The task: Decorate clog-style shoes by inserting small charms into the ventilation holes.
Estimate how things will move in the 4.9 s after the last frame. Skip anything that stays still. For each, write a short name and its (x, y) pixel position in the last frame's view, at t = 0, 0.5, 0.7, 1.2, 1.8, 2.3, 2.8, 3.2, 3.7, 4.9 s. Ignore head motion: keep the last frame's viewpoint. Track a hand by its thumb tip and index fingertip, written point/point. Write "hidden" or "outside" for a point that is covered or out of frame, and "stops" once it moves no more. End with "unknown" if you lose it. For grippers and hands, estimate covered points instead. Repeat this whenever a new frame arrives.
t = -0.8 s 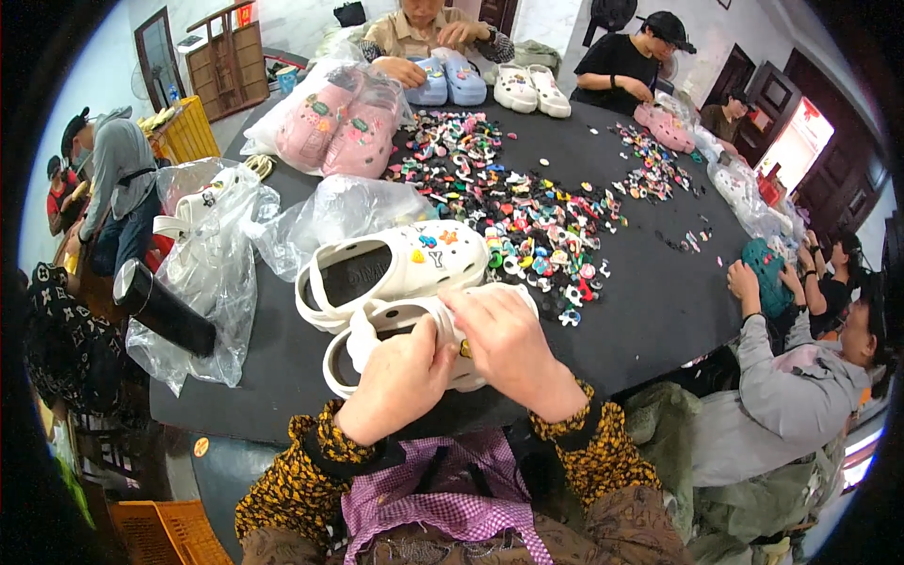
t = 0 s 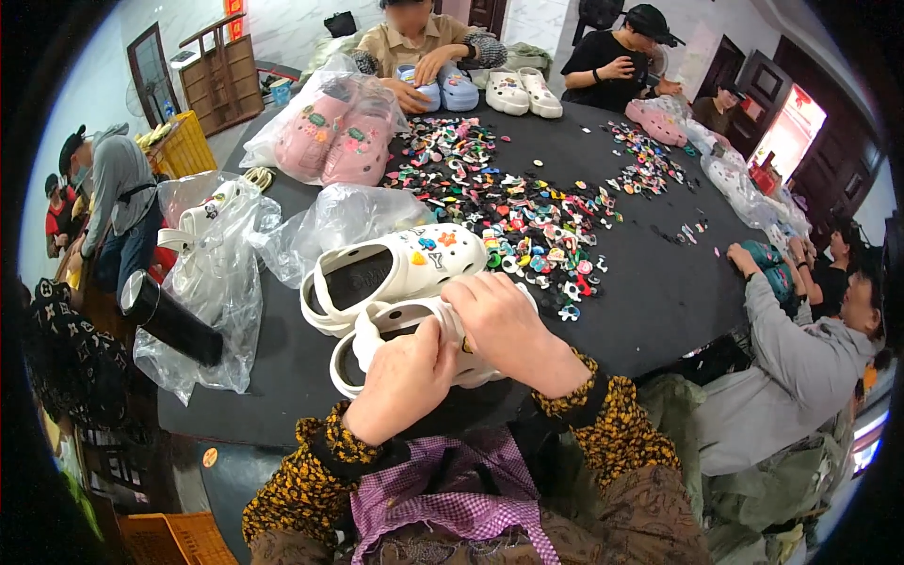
small shoe charm: hidden hidden hidden hidden hidden hidden hidden (527, 251) (530, 232) hidden
left hand: (451, 345)/(436, 342) (411, 304)/(382, 266) (417, 306)/(396, 265) (413, 312)/(405, 297) stops
right hand: (462, 313)/(460, 303) (487, 294)/(473, 283) (511, 263)/(506, 259) (509, 246)/(505, 244) (511, 256)/(497, 243) (535, 259)/(528, 256) (533, 274)/(530, 268) (532, 249)/(529, 245) (532, 232)/(526, 222) (442, 233)/(438, 230)

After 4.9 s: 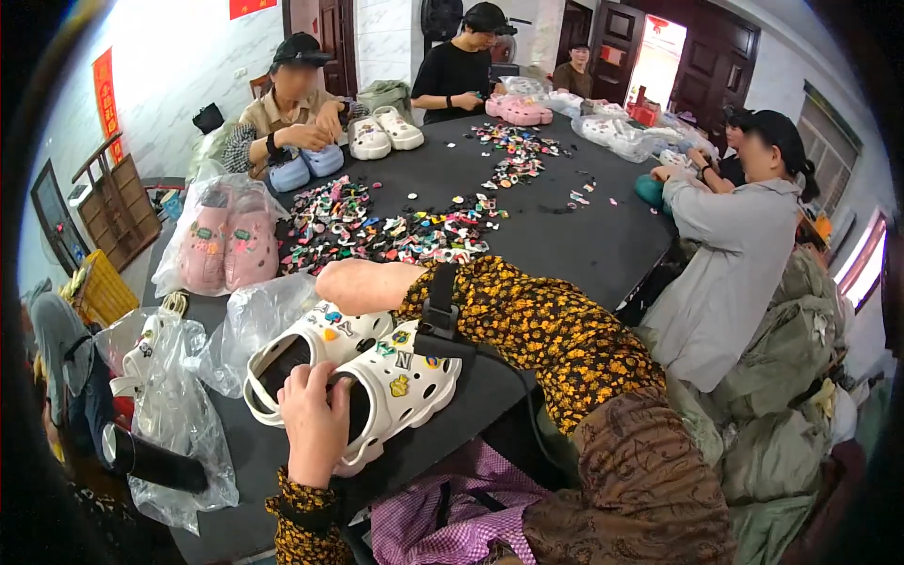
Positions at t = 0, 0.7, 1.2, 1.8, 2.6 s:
right hand: (343, 297)/(339, 296) (347, 295)/(344, 290) (361, 304)/(357, 302) (358, 304)/(353, 306) (360, 320)/(324, 305)

